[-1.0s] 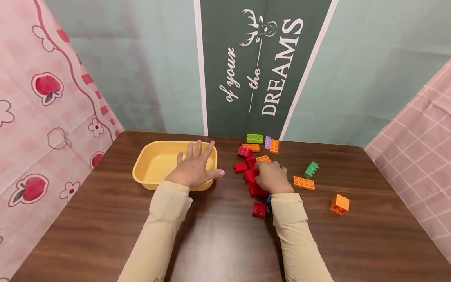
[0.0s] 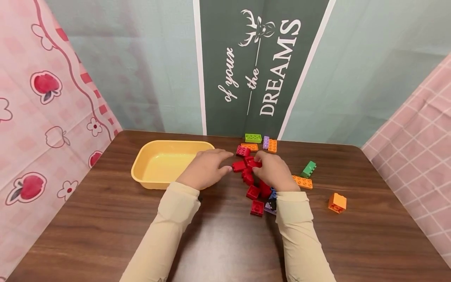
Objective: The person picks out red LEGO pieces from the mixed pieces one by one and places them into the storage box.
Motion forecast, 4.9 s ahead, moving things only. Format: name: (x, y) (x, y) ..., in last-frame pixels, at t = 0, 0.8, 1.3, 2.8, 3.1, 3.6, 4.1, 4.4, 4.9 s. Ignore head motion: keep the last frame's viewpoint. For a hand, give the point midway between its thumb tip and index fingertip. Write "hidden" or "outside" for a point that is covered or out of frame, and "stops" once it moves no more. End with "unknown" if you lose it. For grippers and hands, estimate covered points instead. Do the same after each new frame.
yellow plastic storage box: (173, 164) (173, 164) (173, 164) (190, 172) (191, 172) (193, 171) (197, 170) stops
small red LEGO brick: (254, 164) (232, 159) (197, 157) (206, 166) (196, 168) (177, 174) (170, 169) (172, 162) (173, 168)
left hand: (236, 162) (239, 158) (200, 151) (210, 165) (198, 166) (175, 170) (172, 165) (175, 162) (173, 174)
right hand: (258, 168) (242, 165) (240, 165) (229, 178) (230, 182) (232, 183) (236, 183) stops

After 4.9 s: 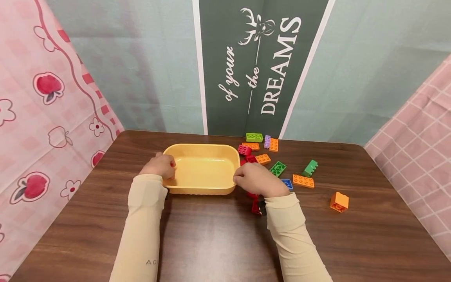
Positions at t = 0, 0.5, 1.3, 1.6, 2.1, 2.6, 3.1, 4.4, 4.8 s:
small red LEGO brick: (174, 167) (168, 176) hidden hidden hidden hidden hidden (168, 169) (168, 169)
flat red LEGO brick: (243, 162) (243, 162) (243, 162) (243, 162) (244, 167) (244, 171) (244, 176) (229, 156) (223, 156)
left hand: (174, 173) (174, 165) (204, 157) (204, 157) (203, 157) (203, 158) (209, 159) (237, 157) (230, 154)
right hand: (237, 182) (258, 168) (247, 170) (244, 179) (245, 178) (248, 180) (251, 181) (237, 158) (235, 160)

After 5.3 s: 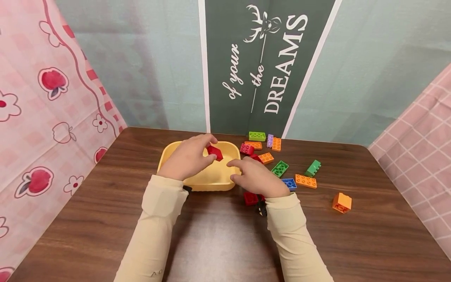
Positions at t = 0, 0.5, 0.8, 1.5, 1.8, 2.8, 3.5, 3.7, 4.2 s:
flat red LEGO brick: (215, 153) (203, 156) (201, 160) (193, 163) (196, 169) (179, 180) (171, 164) (170, 163) (175, 150)
left hand: (219, 151) (208, 153) (204, 156) (195, 160) (196, 166) (176, 178) (173, 167) (171, 164) (179, 151)

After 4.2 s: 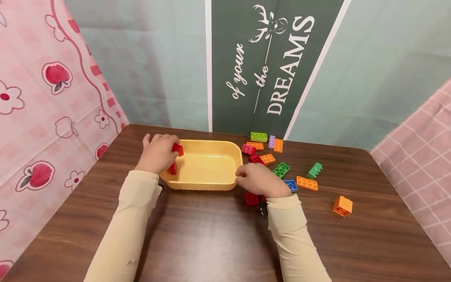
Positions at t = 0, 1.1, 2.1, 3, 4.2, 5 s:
flat red LEGO brick: (178, 149) hidden hidden hidden hidden (169, 163)
long red LEGO brick: (256, 160) (256, 160) (256, 160) (256, 160) (251, 168) (249, 152)
left hand: (181, 150) (181, 171) (184, 166) (176, 160) (177, 160) (177, 149)
right hand: (240, 181) (242, 184) (241, 183) (252, 169) (258, 179) (256, 156)

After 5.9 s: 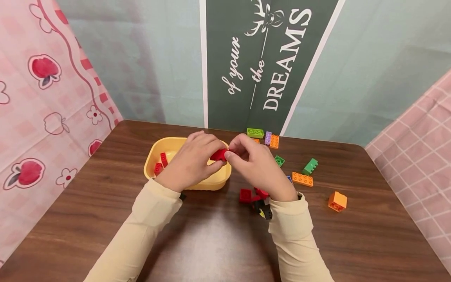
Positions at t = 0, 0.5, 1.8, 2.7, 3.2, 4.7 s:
long red LEGO brick: (221, 155) (221, 155) (208, 146) (230, 149) (234, 158) (177, 163)
left hand: (228, 158) (229, 159) (216, 148) (245, 154) (246, 156) (178, 161)
right hand: (232, 155) (233, 152) (230, 147) (243, 145) (241, 148) (251, 188)

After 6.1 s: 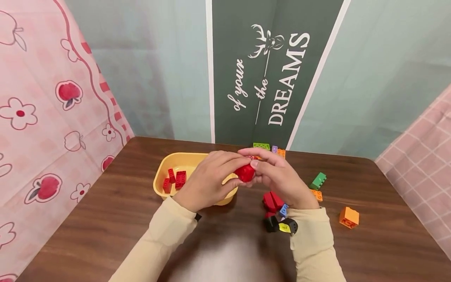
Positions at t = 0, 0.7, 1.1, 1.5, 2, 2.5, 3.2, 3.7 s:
square red LEGO brick: (245, 172) (219, 153) (197, 146) (192, 155) (193, 174) (194, 172) (188, 173) (183, 173)
curved red LEGO brick: (270, 202) (270, 202) (270, 202) (270, 202) (270, 202) (267, 200) (248, 179) (244, 174)
left hand: (252, 173) (225, 158) (205, 147) (198, 158) (196, 175) (196, 172) (209, 159) (248, 177)
right hand: (251, 159) (259, 164) (265, 162) (265, 162) (260, 171) (267, 196) (250, 178) (246, 162)

